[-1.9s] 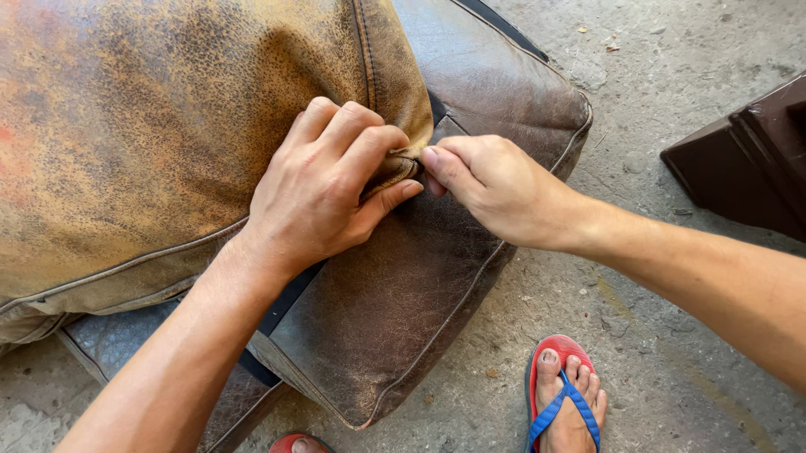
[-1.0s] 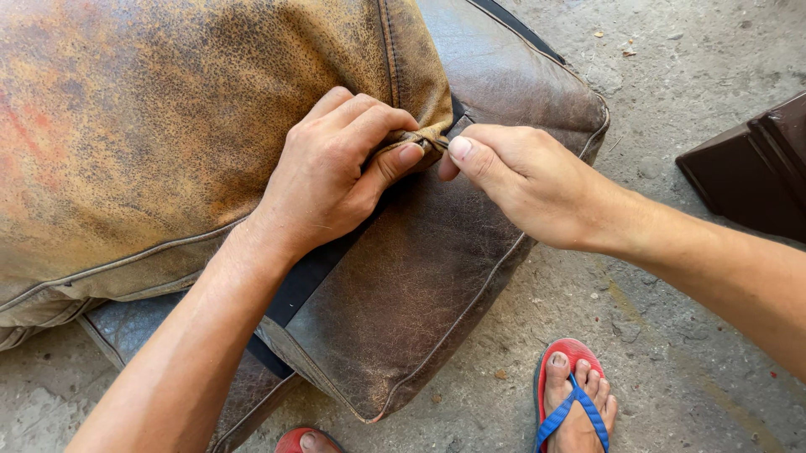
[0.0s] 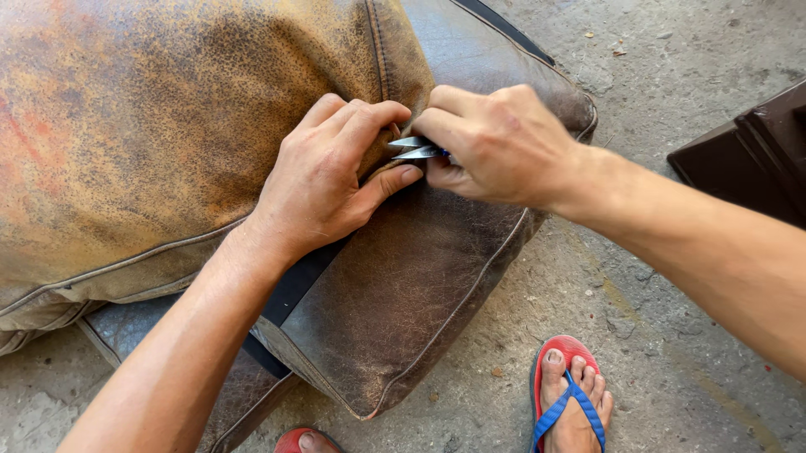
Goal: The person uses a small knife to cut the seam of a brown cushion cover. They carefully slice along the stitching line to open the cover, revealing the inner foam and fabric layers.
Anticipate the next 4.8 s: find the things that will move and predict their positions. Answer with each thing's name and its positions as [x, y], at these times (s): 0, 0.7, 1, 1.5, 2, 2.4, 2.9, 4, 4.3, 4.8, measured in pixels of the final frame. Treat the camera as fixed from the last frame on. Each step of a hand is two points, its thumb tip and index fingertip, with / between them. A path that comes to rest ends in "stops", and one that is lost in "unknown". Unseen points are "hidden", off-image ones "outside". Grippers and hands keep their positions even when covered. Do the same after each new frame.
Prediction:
blue-handled thread snips: [422, 148] [453, 141] [463, 125] [497, 111] [462, 169] [444, 165] [430, 155] [473, 152] [435, 165] [456, 143]
worn tan leather cushion: [204, 132] [223, 127] [232, 132] [246, 141] [249, 144] [241, 145] [237, 140] [226, 137] [210, 137] [206, 133]
left hand: [414, 173]/[401, 114] [395, 175]/[419, 156] [407, 168]/[429, 144] [421, 172]/[430, 142] [415, 171]/[428, 138] [415, 171]/[425, 137] [412, 169]/[420, 132] [413, 181]/[386, 129] [407, 183]/[375, 136] [410, 192]/[387, 164]
right hand: [426, 164]/[431, 137] [434, 150]/[437, 141] [439, 145]/[431, 135] [469, 136]/[451, 109] [476, 166]/[459, 208] [461, 171]/[455, 212] [439, 158]/[430, 196] [445, 167]/[452, 138] [441, 174]/[432, 141] [442, 155]/[452, 150]

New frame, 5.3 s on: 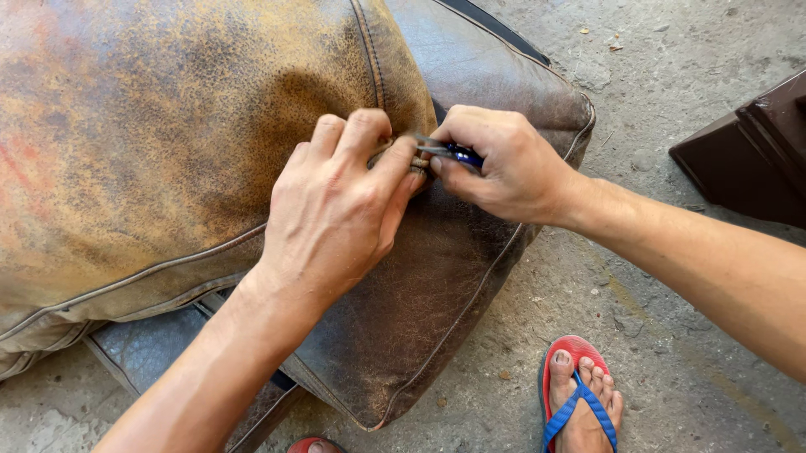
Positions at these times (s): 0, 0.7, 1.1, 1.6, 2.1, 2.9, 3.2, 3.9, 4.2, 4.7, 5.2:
blue-handled thread snips: [453, 152] [493, 169] [462, 168] [423, 165] [461, 167] [445, 162] [439, 161] [456, 142] [438, 146] [449, 136] [440, 157]
worn tan leather cushion: [199, 146] [216, 145] [216, 149] [218, 149] [199, 152] [195, 149] [192, 149] [196, 142] [196, 144] [190, 147] [180, 148]
left hand: [415, 179]/[404, 145] [411, 189]/[395, 156] [411, 192]/[393, 157] [412, 194]/[395, 158] [406, 194]/[390, 159] [400, 192]/[393, 139] [401, 195]/[390, 122] [398, 191]/[408, 162] [409, 194]/[411, 171] [393, 189]/[408, 158] [402, 197]/[395, 169]
right hand: [435, 164]/[437, 151] [456, 188]/[462, 158] [451, 176]/[464, 188] [435, 162]/[456, 180] [421, 169]/[442, 165] [434, 160]/[454, 181] [427, 177]/[433, 148] [430, 157]/[431, 152] [426, 154]/[436, 146] [426, 151]/[431, 147] [421, 178]/[416, 136]

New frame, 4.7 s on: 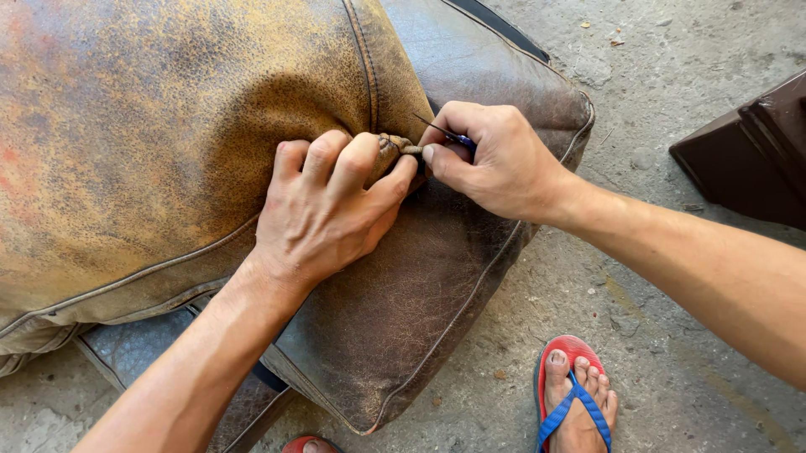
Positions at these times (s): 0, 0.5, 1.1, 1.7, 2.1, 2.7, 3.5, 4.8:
blue-handled thread snips: [453, 136] [444, 157] [412, 158] [441, 173] [462, 184] [454, 188] [450, 170] [462, 193]
left hand: [397, 189]/[412, 158] [405, 197]/[399, 169] [403, 205]/[396, 186] [394, 211]/[393, 186] [374, 202]/[390, 175] [395, 176]/[386, 172] [391, 174]/[390, 164] [423, 209]/[416, 192]
right hand: [430, 151]/[435, 147] [424, 178]/[419, 136] [415, 165]/[418, 143] [419, 196]/[422, 161] [428, 200]/[416, 176] [424, 198]/[417, 165] [418, 195]/[431, 185] [438, 212]/[446, 217]

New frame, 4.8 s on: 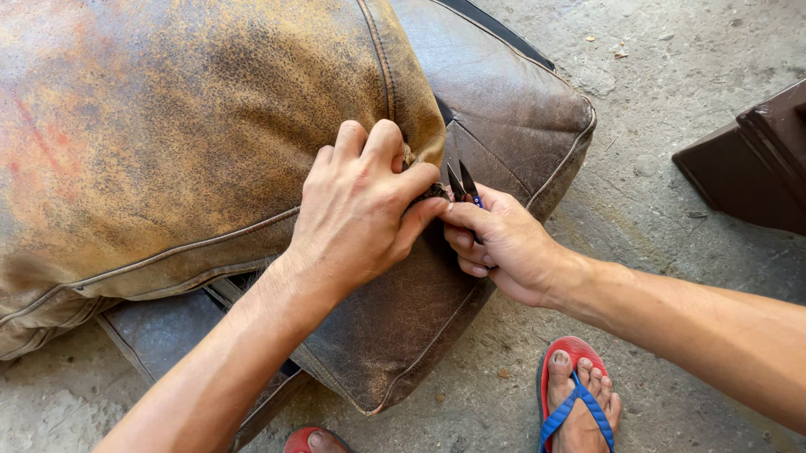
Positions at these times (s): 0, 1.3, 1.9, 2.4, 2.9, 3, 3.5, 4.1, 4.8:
blue-handled thread snips: [466, 189] [467, 179] [471, 183] [513, 165] [470, 163] [470, 163] [478, 170] stops
worn tan leather cushion: [205, 137] [210, 141] [215, 141] [219, 144] [230, 143] stops
left hand: [428, 202]/[421, 185] [416, 198]/[425, 179] [435, 191]/[427, 186] [433, 184]/[421, 175] [437, 206]/[434, 188] [437, 209]/[435, 191] [432, 200]/[432, 182] [445, 208]/[440, 195] [429, 208]/[454, 180]
right hand: [442, 206]/[450, 211] [450, 186]/[453, 207] [454, 195]/[447, 204] [469, 170]/[463, 163] [449, 190]/[452, 201] [448, 188]/[456, 204] [452, 190]/[457, 205] [456, 191]/[456, 205] [452, 190]/[462, 212]

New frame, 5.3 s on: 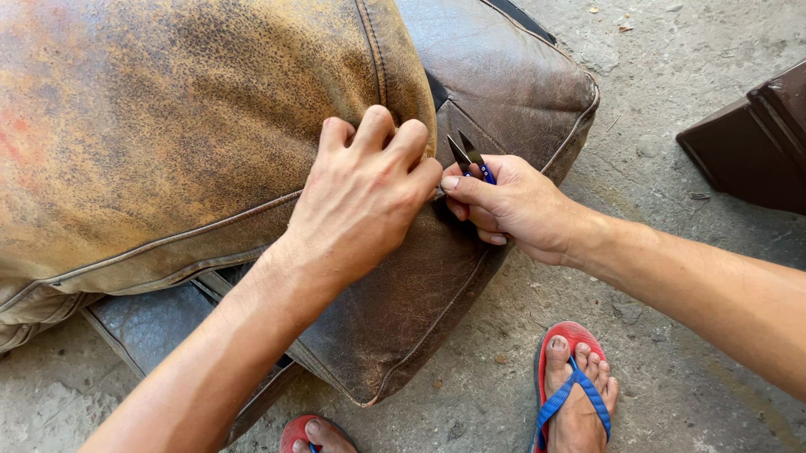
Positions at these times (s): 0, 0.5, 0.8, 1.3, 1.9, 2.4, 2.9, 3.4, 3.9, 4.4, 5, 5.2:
blue-handled thread snips: [472, 162] [472, 163] [473, 162] [489, 166] [462, 167] [478, 166] [475, 169] [454, 176] [484, 163] [485, 164] [476, 180] [495, 158]
worn tan leather cushion: [204, 131] [202, 130] [204, 126] [215, 140] [224, 162] [234, 162] [241, 162] [237, 158] stops
left hand: [420, 185]/[412, 180] [416, 204]/[442, 175] [423, 189]/[425, 174] [423, 188]/[422, 176] [421, 184]/[423, 166] [423, 186]/[423, 168] [427, 184]/[424, 168] [427, 182]/[423, 166] [427, 183]/[425, 166] [424, 185]/[425, 167] [425, 185]/[430, 160] [426, 187]/[428, 169]
right hand: [450, 178]/[449, 191] [452, 178]/[451, 194] [449, 179]/[450, 195] [473, 176]/[474, 152] [465, 185]/[463, 154] [471, 184]/[475, 160] [469, 186]/[474, 163] [468, 182]/[479, 163] [465, 183]/[469, 161] [458, 183]/[469, 166] [474, 190]/[477, 170] [465, 180]/[471, 180]

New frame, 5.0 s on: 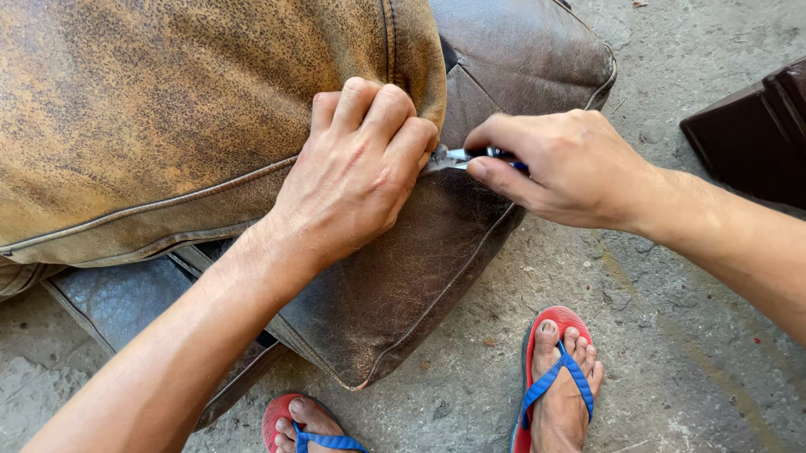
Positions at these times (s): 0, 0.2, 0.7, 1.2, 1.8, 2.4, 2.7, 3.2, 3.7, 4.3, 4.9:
blue-handled thread snips: [476, 157] [498, 134] [480, 148] [478, 149] [498, 131] [496, 122] [486, 126] [486, 125] [477, 130] [467, 140] [471, 133]
worn tan leather cushion: [208, 112] [207, 111] [205, 107] [200, 109] [184, 117] [183, 118] [185, 117] [185, 111] [183, 105] [186, 105] [177, 109]
left hand: [421, 159]/[429, 131] [422, 161]/[425, 141] [421, 173]/[420, 142] [433, 156]/[417, 138] [430, 123]/[413, 124] [429, 121]/[411, 123] [427, 124]/[411, 126] [429, 128]/[412, 131] [429, 127]/[412, 130] [424, 114]/[405, 122] [423, 112]/[405, 117]
right hand: [473, 168]/[478, 147] [464, 156]/[470, 157] [452, 162]/[450, 175] [451, 163]/[446, 172] [488, 154]/[480, 119] [484, 141]/[489, 113] [465, 148]/[470, 126] [462, 144]/[465, 126] [459, 152]/[465, 130] [461, 148]/[468, 128] [461, 151]/[465, 114]

